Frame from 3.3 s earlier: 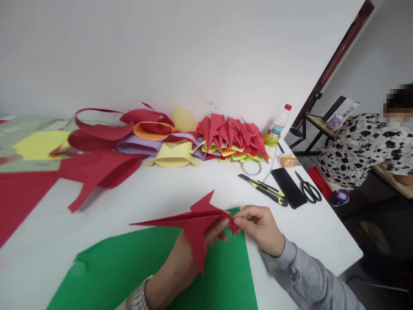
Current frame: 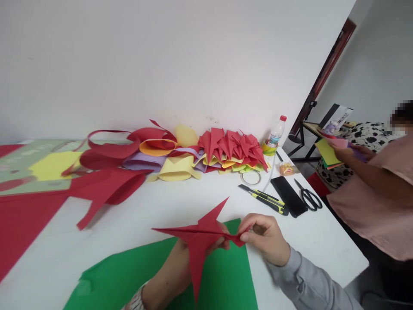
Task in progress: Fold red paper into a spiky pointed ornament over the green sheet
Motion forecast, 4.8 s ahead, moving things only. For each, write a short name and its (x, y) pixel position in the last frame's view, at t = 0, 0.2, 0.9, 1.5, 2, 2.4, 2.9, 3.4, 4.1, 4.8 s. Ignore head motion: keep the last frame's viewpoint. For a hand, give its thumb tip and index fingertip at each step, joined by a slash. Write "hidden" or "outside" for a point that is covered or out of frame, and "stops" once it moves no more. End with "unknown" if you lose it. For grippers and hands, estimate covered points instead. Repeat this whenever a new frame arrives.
red spiky folded paper ornament: (203, 233) (203, 235) (201, 236) (203, 235) (206, 237) (207, 230) (231, 220) (224, 222) stops
left hand: (224, 233)/(226, 241) (226, 235)/(226, 244) (224, 234)/(224, 232) (222, 231)/(225, 231) (225, 236)/(227, 234) (224, 232)/(224, 239) (229, 227)/(225, 242) (220, 218)/(211, 234) (227, 225)/(229, 219) (230, 228)/(232, 222)
right hand: (238, 237)/(239, 238) (237, 232)/(241, 232) (241, 236)/(240, 226) (239, 233)/(240, 226) (240, 232)/(239, 224) (238, 232)/(237, 224) (237, 225)/(240, 232) (236, 228)/(241, 236) (237, 234)/(233, 233) (230, 241)/(229, 234)

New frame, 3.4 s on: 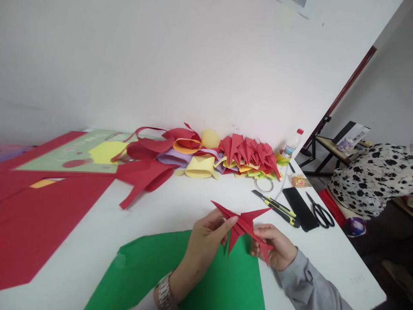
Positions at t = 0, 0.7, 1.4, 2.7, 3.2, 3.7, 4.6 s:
red spiky folded paper ornament: (242, 223) (239, 222) (240, 224) (227, 216) (229, 216) (229, 216) (227, 213)
left hand: (241, 217)/(232, 232) (246, 225)/(246, 220) (248, 229)/(248, 224) (233, 215)/(233, 216) (232, 216)/(234, 215) (233, 216)/(234, 217) (226, 212)/(230, 214)
right hand: (252, 231)/(254, 239) (253, 236)/(250, 234) (246, 241)/(244, 235) (251, 233)/(250, 228) (251, 231)/(251, 228) (249, 235)/(249, 235) (252, 238)/(251, 227)

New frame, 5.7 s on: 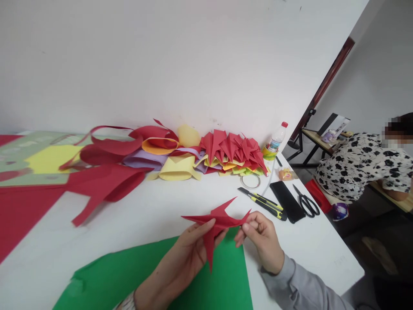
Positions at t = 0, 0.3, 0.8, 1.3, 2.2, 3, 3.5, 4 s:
left hand: (217, 221)/(221, 218) (223, 220)/(221, 219) (223, 220)/(221, 218) (226, 230)/(224, 224) (223, 228)/(225, 219) (223, 228)/(220, 224) (220, 222)/(218, 219) (221, 224)/(222, 221)
right hand: (243, 224)/(244, 227) (244, 225)/(249, 218) (243, 225)/(245, 215) (242, 226)/(242, 222) (238, 233)/(239, 234) (241, 228)/(241, 229) (238, 234)/(239, 232) (241, 230)/(242, 232)

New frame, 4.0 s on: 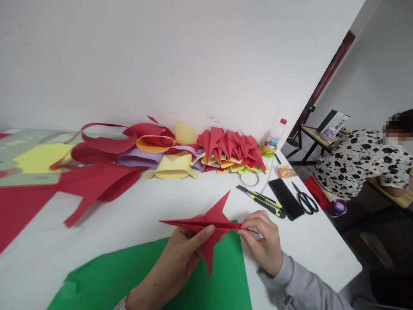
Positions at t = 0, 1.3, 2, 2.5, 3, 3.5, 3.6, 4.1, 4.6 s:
red spiky folded paper ornament: (211, 224) (208, 241) (204, 226) (204, 232) (200, 234) (199, 238) (199, 236) (222, 240) (211, 238)
left hand: (218, 223)/(220, 220) (231, 239)/(226, 243) (220, 226)/(215, 222) (223, 231)/(221, 233) (221, 232)/(221, 234) (218, 238)/(218, 238) (220, 235)/(219, 236) (228, 249)/(231, 224) (216, 226)/(215, 228)
right hand: (239, 228)/(240, 231) (231, 239)/(228, 239) (246, 221)/(238, 220) (240, 228)/(239, 223) (245, 232)/(243, 220) (254, 215)/(242, 219) (254, 216)/(242, 219) (230, 242)/(220, 234) (205, 234)/(210, 225)

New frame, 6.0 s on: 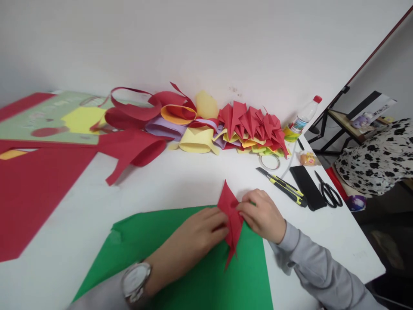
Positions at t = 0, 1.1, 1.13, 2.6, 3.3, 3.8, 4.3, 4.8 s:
red spiky folded paper ornament: (230, 215) (228, 217) (228, 217) (227, 217) (228, 219) (229, 222) stops
left hand: (225, 229)/(232, 234) (226, 277)/(240, 248) (226, 277)/(239, 248) (225, 272)/(238, 257) (229, 248)/(233, 252) (220, 257)/(233, 249) (220, 276)/(233, 255) (223, 270)/(232, 253)
right hand: (241, 212)/(235, 212) (233, 238)/(233, 227) (232, 239)/(233, 227) (240, 237)/(238, 235) (237, 248)/(239, 235) (239, 245)/(241, 238) (243, 251)/(245, 244) (244, 244)/(245, 246)

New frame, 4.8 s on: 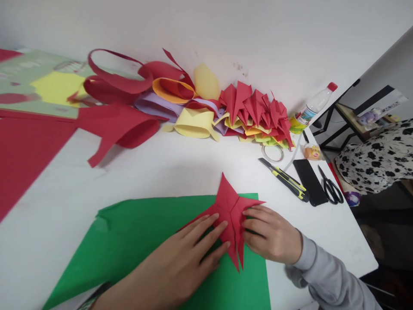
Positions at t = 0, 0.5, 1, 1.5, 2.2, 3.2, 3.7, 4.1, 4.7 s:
red spiky folded paper ornament: (230, 214) (227, 216) (231, 217) (230, 217) (230, 224) (232, 226) (232, 221) (231, 219) (232, 206)
left hand: (219, 262)/(229, 245) (230, 266)/(236, 251) (191, 215)/(204, 208) (204, 219)/(211, 208) (205, 220)/(208, 222) (197, 221)/(206, 226) (198, 221)/(210, 218) (207, 226)/(222, 217) (224, 236)/(226, 229)
right hand: (243, 237)/(243, 239) (249, 233)/(244, 233) (260, 213)/(250, 212) (249, 215)/(245, 201) (253, 215)/(251, 219) (261, 214)/(254, 223) (258, 210)/(254, 214) (257, 205)/(249, 203) (249, 206)/(251, 205)

